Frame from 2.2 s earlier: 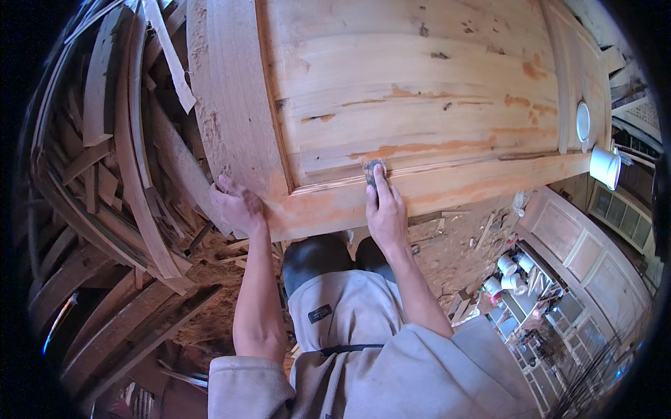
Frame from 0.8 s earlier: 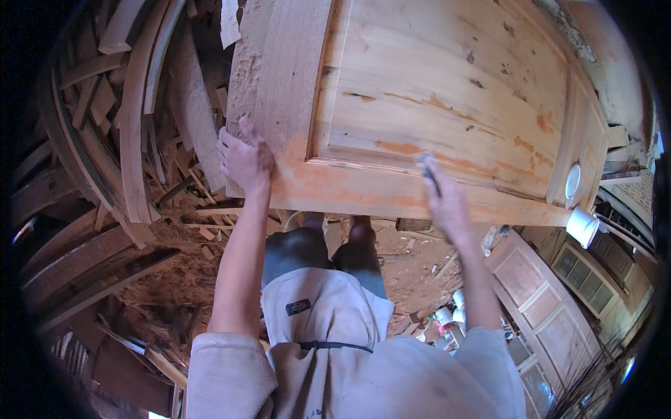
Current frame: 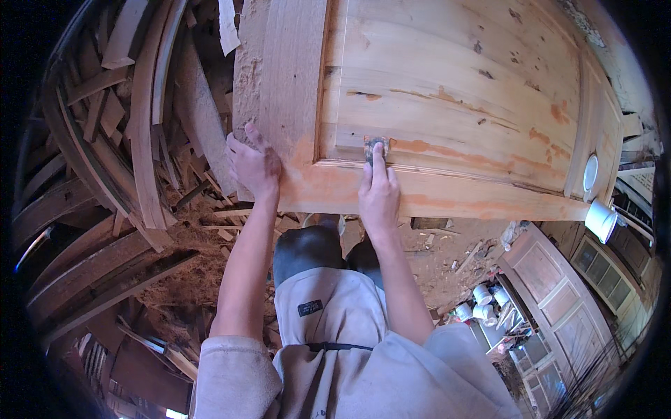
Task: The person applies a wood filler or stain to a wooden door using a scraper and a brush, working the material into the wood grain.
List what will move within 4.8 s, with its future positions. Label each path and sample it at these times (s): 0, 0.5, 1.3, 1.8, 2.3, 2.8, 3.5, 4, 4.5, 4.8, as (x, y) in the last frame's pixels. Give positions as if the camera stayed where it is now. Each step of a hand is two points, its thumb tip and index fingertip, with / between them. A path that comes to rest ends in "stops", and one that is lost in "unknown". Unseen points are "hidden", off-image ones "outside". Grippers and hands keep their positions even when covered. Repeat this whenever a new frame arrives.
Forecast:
metal putty knife with olive handle: (376, 164) (383, 161) (370, 173) (366, 167) (375, 179) (392, 162) (352, 159) (373, 170) (363, 153) (381, 170)
right hand: (368, 171)/(380, 149) (378, 163)/(379, 146) (365, 178)/(374, 152) (357, 173)/(370, 150) (370, 180)/(378, 154) (388, 166)/(388, 147) (345, 164)/(357, 136) (371, 178)/(374, 152) (356, 154)/(357, 143) (374, 170)/(372, 155)

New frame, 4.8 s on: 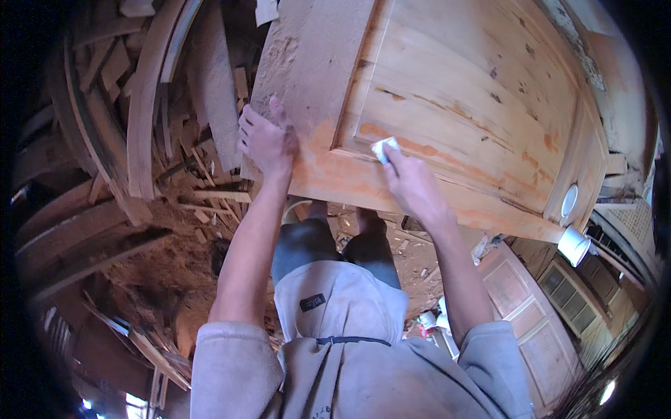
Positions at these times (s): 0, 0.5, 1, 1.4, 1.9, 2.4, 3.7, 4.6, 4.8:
metal putty knife with olive handle: (395, 164) (394, 159) (404, 143) (390, 147) (413, 158) (429, 143) (386, 169) (430, 164) (409, 173)
right hand: (390, 163)/(388, 148) (390, 165)/(392, 143) (401, 151)/(396, 140) (386, 153)/(385, 128) (406, 161)/(401, 138) (420, 147)/(413, 139) (386, 156)/(382, 168) (441, 150)/(427, 153) (411, 165)/(404, 155)

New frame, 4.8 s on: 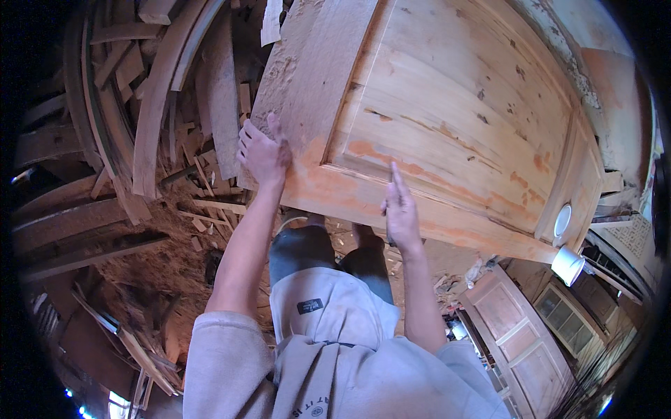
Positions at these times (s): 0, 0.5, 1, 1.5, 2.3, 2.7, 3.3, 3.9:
metal putty knife with olive handle: (394, 191) (387, 182) (394, 171) (378, 169) (339, 177) (358, 167) (396, 205) (438, 290)
left hand: (273, 117)/(245, 121) (273, 117)/(245, 121) (275, 118)/(246, 122) (274, 117)/(247, 121) (269, 117)/(243, 121) (270, 117)/(244, 122) (271, 115)/(245, 120) (255, 113)/(238, 121)
right hand: (396, 183)/(390, 174) (385, 190)/(383, 164) (395, 163)/(399, 170) (379, 161)/(382, 169) (356, 163)/(340, 172) (373, 155)/(359, 163) (408, 195)/(397, 197) (445, 288)/(440, 284)

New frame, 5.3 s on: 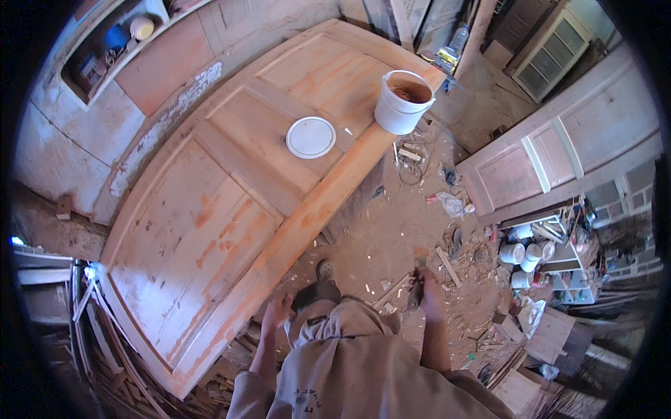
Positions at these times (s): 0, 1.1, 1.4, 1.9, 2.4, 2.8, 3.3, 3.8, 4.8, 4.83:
metal putty knife with olive handle: (418, 277) (427, 92) (424, 96) (427, 94) (392, 164) (384, 176) (384, 180) (393, 181) (398, 172) (397, 171)
left hand: (290, 301)/(289, 300) (355, 248)/(348, 251) (351, 243)/(345, 245) (358, 258)/(354, 262) (356, 240)/(352, 246) (392, 174)/(373, 163) (398, 178)/(381, 161) (400, 185)/(388, 168) (388, 171)/(380, 173) (388, 171)/(380, 172)
right hand: (422, 269)/(415, 270) (431, 106)/(425, 91) (430, 103)/(426, 92) (431, 100)/(428, 87) (388, 161)/(390, 169) (378, 171)/(376, 175) (379, 178)/(375, 180) (386, 174)/(385, 181) (392, 168)/(396, 175) (392, 167)/(396, 175)

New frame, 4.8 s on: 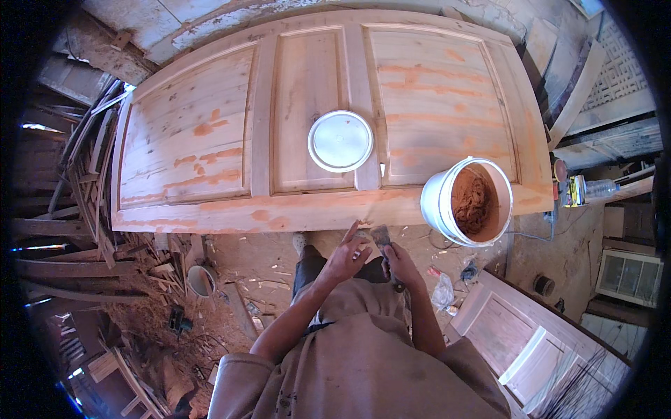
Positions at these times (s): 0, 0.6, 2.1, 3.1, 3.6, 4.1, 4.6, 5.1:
metal putty knife with olive handle: (388, 253) (375, 242) (368, 241) (472, 226) (492, 234) (488, 196) (496, 202) (487, 199)
left hand: (370, 251)/(366, 242) (370, 260)/(365, 248) (359, 269)/(356, 262) (331, 272)/(329, 263) (322, 269)/(320, 261) (288, 271)/(286, 272) (291, 284)/(290, 280) (283, 272)/(284, 268)
right hand: (388, 246)/(384, 255) (372, 233)/(372, 245) (367, 230)/(365, 242) (458, 253)/(462, 228) (490, 256)/(499, 239) (493, 193)/(492, 191) (494, 204)/(491, 203) (490, 198)/(489, 199)

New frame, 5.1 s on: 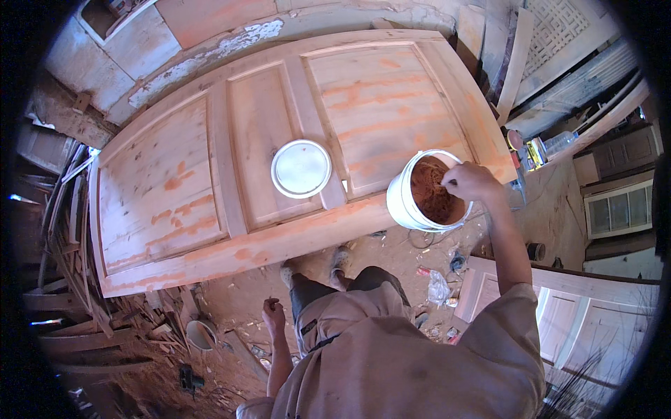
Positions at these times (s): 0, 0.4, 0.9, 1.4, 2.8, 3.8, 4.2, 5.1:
metal putty knife with olive handle: (447, 184) (433, 172) (459, 188) (444, 175) (464, 214) (247, 267) (164, 255) (216, 213)
left hand: (277, 305)/(277, 301) (284, 309)/(286, 308) (289, 308)/(286, 303) (282, 298)/(281, 292) (285, 315)/(284, 310) (237, 350)/(236, 346) (246, 361)/(246, 361) (172, 316)/(172, 314)
right hand: (449, 183)/(449, 184) (435, 176)/(434, 175) (471, 192)/(466, 191) (443, 177)/(445, 175) (468, 217)/(468, 204) (256, 274)/(243, 253) (165, 248)/(158, 248) (215, 213)/(217, 198)

